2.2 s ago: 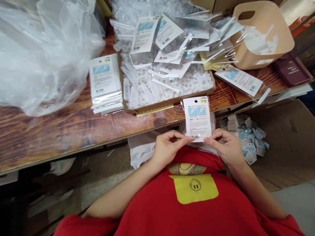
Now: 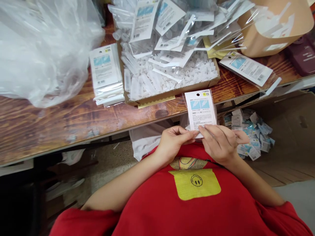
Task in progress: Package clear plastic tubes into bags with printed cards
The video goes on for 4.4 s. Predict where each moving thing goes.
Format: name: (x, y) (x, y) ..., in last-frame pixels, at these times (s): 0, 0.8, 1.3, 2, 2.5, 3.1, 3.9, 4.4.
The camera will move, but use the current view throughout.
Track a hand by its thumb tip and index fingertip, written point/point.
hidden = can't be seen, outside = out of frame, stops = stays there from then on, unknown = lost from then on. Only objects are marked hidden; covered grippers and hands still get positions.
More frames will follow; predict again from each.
clear bag with printed card and tubes: (201, 112) (214, 132) (220, 137) (223, 136) (211, 138) (234, 140) hidden hidden
clear bag with printed card and tubes: (249, 70) (249, 70) (249, 70) (249, 70) (249, 70) (249, 70) (247, 72) (239, 83)
left hand: (200, 132)/(189, 137) (209, 142)/(203, 130) (215, 135)/(208, 130) (226, 129)/(217, 128) (218, 144)/(212, 130) (233, 145)/(229, 136) (259, 89)/(248, 98) (234, 102)/(229, 108)
right hand: (203, 138)/(197, 127) (224, 138)/(224, 120) (226, 135)/(224, 124) (233, 119)/(227, 123) (218, 186)/(221, 155) (251, 132)/(247, 143) (253, 100)/(247, 97) (233, 112)/(234, 114)

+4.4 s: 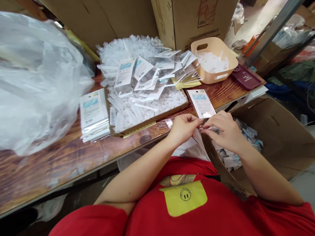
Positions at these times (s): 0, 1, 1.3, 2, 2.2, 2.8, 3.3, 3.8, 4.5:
clear bag with printed card and tubes: (202, 105) (198, 106) (197, 109) (197, 105) (194, 105) (187, 170) (174, 184) (175, 158) (185, 128)
white adhesive backing strip: hidden (235, 56) (218, 64) hidden hidden hidden hidden hidden hidden
left hand: (203, 120)/(199, 125) (189, 118)/(189, 123) (188, 121)/(185, 124) (183, 117)/(183, 119) (183, 117)/(184, 119) (179, 156)/(176, 143) (177, 164)/(170, 170) (162, 139)/(162, 131) (177, 144)/(184, 144)
right hand: (203, 128)/(204, 130) (238, 43)/(258, 36) (214, 65)/(218, 65) (218, 91)/(215, 74) (208, 117)/(199, 107) (197, 142)/(196, 138) (179, 162)/(184, 157) (184, 134)/(176, 131) (200, 143)/(202, 139)

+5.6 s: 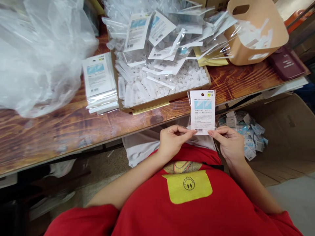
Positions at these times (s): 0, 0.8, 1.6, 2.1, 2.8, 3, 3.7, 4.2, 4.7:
clear bag with printed card and tubes: (202, 112) (208, 117) (219, 126) (203, 120) (198, 118) (199, 118) (198, 117) stops
left hand: (195, 132)/(191, 133) (208, 134)/(192, 139) (217, 159)/(203, 156) (202, 133)/(197, 133) (200, 127)/(198, 130) (202, 126)/(199, 130) (207, 123)/(207, 126) (206, 125)/(207, 130) (208, 128)/(207, 132)
right hand: (208, 132)/(214, 133) (207, 138)/(202, 131) (215, 152)/(210, 153) (202, 141)/(202, 143) (202, 138)/(199, 137) (205, 138)/(200, 137) (206, 137)/(200, 136) (204, 138)/(198, 136) (203, 136)/(200, 136)

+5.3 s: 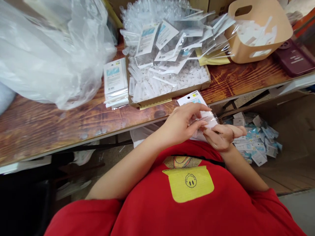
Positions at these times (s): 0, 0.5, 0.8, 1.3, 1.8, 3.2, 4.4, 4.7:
clear bag with printed card and tubes: (198, 111) (198, 110) (198, 110) (198, 110) (200, 110) (202, 105) (205, 111) (213, 121)
left hand: (203, 122)/(208, 114) (197, 120)/(198, 123) (195, 121)/(197, 124) (195, 124)/(197, 127) (197, 124)/(198, 128) (199, 116)/(196, 117) (198, 126)/(195, 108) (202, 129)/(198, 121)
right hand: (201, 129)/(201, 128) (204, 128)/(200, 126) (202, 129)/(200, 127) (202, 132)/(197, 128) (201, 130)/(201, 129) (206, 126)/(201, 127) (212, 125)/(208, 112) (218, 125)/(213, 120)

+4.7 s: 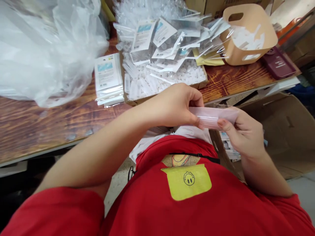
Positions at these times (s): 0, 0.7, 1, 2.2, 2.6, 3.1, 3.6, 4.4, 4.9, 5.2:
clear bag with printed card and tubes: (213, 117) (210, 123) (200, 136) hidden hidden hidden hidden hidden hidden hidden
clear bag with printed card and tubes: hidden hidden hidden hidden hidden (190, 30) (188, 39) (190, 64) (194, 63) (192, 66)
white adhesive backing strip: hidden hidden hidden hidden hidden hidden (185, 54) (200, 55) (214, 56) outside
left hand: (202, 125)/(198, 117) (204, 128)/(201, 122) (210, 137)/(210, 129) (230, 121)/(225, 112) (186, 74)/(184, 78) (177, 78)/(174, 87) (180, 67)/(184, 83) (195, 90)/(188, 100) (190, 88)/(192, 94) (191, 85)/(191, 94)
right hand: (217, 121)/(212, 117) (213, 115)/(209, 118) (211, 156)/(204, 153) unknown

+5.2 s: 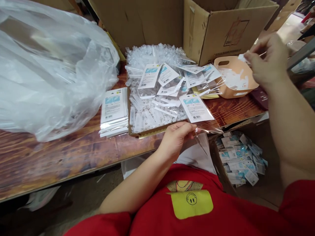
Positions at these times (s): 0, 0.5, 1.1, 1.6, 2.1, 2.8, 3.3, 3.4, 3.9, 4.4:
clear bag with printed card and tubes: (196, 109) (210, 125) (214, 113) (223, 113) (226, 120) (244, 113) (230, 110) (232, 110) (239, 122) (233, 185)
white adhesive backing strip: (243, 58) (246, 69) (248, 81) (265, 85) (244, 76) (235, 73) (252, 88) stops
left hand: (196, 125)/(196, 132) (206, 131)/(207, 141) (188, 116)/(187, 123) (191, 118)/(188, 127) (199, 123)/(202, 129) (219, 114)/(216, 120) (206, 116)/(202, 118) (206, 116)/(204, 118) (223, 117)/(216, 119) (225, 151)/(217, 144)
right hand: (238, 60)/(244, 60) (246, 57)/(242, 62) (263, 66)/(255, 75) (271, 86)/(267, 84) (248, 66)/(248, 71) (235, 60)/(236, 68) (272, 80)/(265, 86) (265, 92)/(271, 87) (254, 117)/(256, 115) (245, 165)/(233, 159)

